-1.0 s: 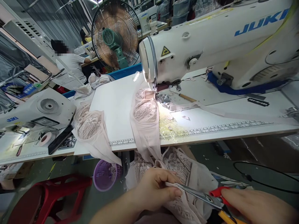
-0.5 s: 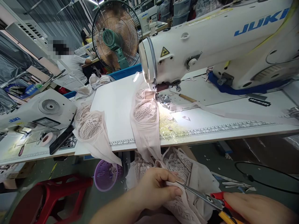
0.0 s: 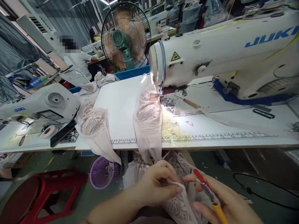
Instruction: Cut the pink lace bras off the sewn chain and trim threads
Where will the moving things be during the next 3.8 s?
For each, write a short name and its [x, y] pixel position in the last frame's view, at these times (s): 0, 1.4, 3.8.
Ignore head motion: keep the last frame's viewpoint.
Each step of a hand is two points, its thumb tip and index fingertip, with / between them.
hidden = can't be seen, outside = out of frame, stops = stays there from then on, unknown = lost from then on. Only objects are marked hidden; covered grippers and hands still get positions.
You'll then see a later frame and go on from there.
pale pink lace bra: [175, 193] [176, 201] [167, 186]
left hand: [185, 193]/[179, 190] [177, 185]/[173, 185] [159, 178]/[161, 170]

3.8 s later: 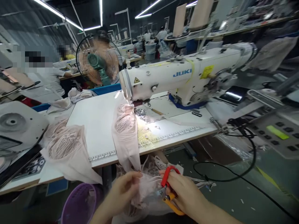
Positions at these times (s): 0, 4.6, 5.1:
scissors with red and yellow handles: hidden [148, 173] [146, 187]
pale pink lace bra: [147, 190] [131, 204] [136, 207]
left hand: [140, 184]/[142, 176] [101, 212]/outside [129, 211]/[134, 198]

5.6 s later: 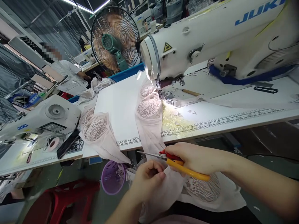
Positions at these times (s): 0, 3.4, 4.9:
scissors with red and yellow handles: [172, 161] [198, 187] [234, 175]
pale pink lace bra: [173, 187] [181, 183] [196, 195]
left hand: [166, 173]/[161, 176] [176, 190]/[176, 188] [195, 181]/[190, 152]
right hand: [174, 167]/[178, 165] [194, 191]/[193, 187] [213, 180]/[207, 173]

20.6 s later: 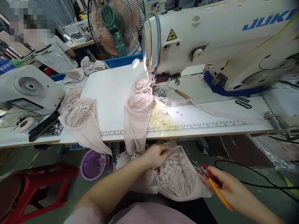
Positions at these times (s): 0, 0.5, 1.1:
scissors with red and yellow handles: [210, 177] [216, 192] [226, 190]
left hand: [171, 156]/[174, 156] [195, 154]/[192, 158] [200, 175]/[201, 181]
right hand: [200, 178]/[207, 184] [217, 198]/[203, 185] [226, 201]/[229, 197]

